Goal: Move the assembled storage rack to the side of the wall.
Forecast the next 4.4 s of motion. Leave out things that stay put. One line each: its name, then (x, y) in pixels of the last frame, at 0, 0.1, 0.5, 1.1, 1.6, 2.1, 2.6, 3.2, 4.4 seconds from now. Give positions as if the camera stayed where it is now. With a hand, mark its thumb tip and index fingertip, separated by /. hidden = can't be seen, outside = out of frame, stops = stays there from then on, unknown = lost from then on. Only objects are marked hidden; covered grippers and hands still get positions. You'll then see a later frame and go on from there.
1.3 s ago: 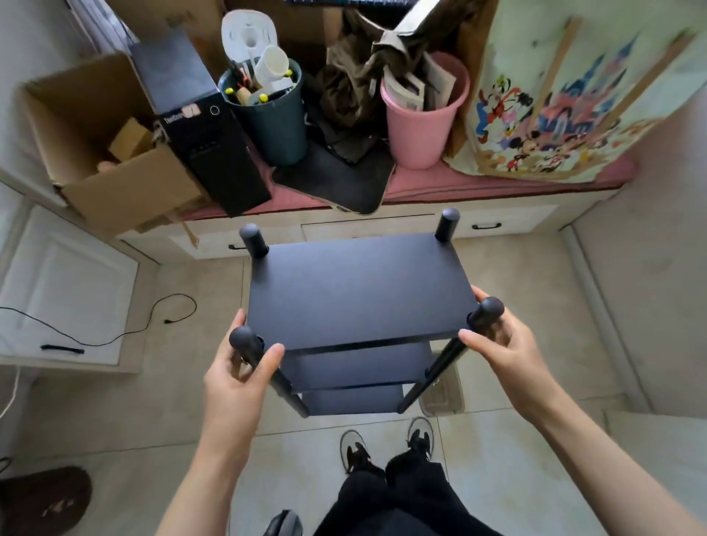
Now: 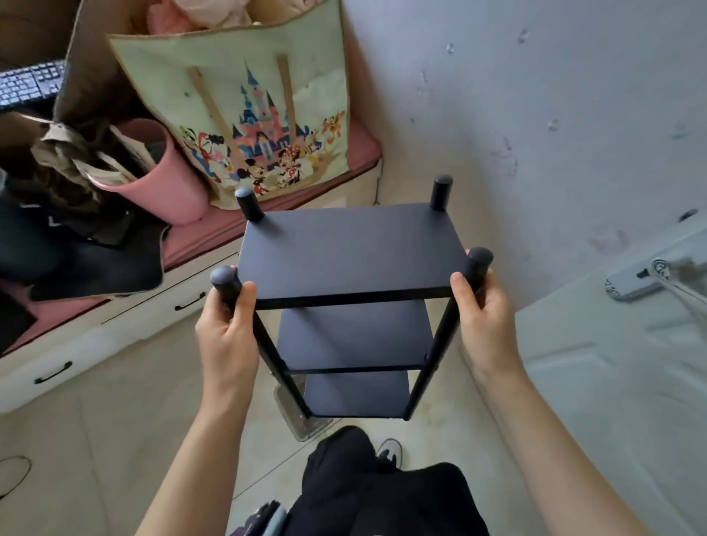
black three-tier storage rack: (350, 271) (360, 248) (383, 162) (403, 112) (402, 127) (390, 167) (386, 182) (384, 181) (389, 174)
left hand: (247, 281)/(248, 271) (262, 261)/(265, 250) (302, 167)/(304, 147) (345, 112)/(337, 100) (359, 107)/(349, 118) (349, 159)/(353, 157) (346, 170)/(351, 168) (364, 155)/(360, 158) (375, 143)/(371, 148)
right hand: (454, 274)/(452, 283) (459, 250)/(458, 258) (466, 178)/(465, 183) (460, 127)/(470, 124) (443, 152)/(452, 148) (410, 197)/(417, 193) (400, 211)/(411, 213) (414, 186)/(423, 201) (437, 179)/(422, 189)

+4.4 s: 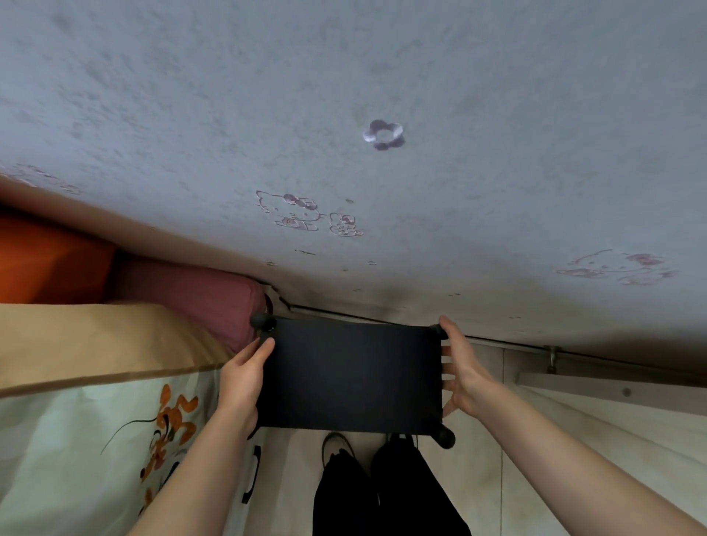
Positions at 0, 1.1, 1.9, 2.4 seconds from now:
black three-tier storage rack: (351, 376) (347, 341) (330, 338) (328, 330)
left hand: (272, 337)/(262, 334) (270, 373)/(276, 354) (242, 350)/(243, 355) (244, 338)/(252, 342)
right hand: (439, 322)/(422, 348) (435, 298)/(430, 310) (421, 299)/(415, 315) (397, 326)/(407, 316)

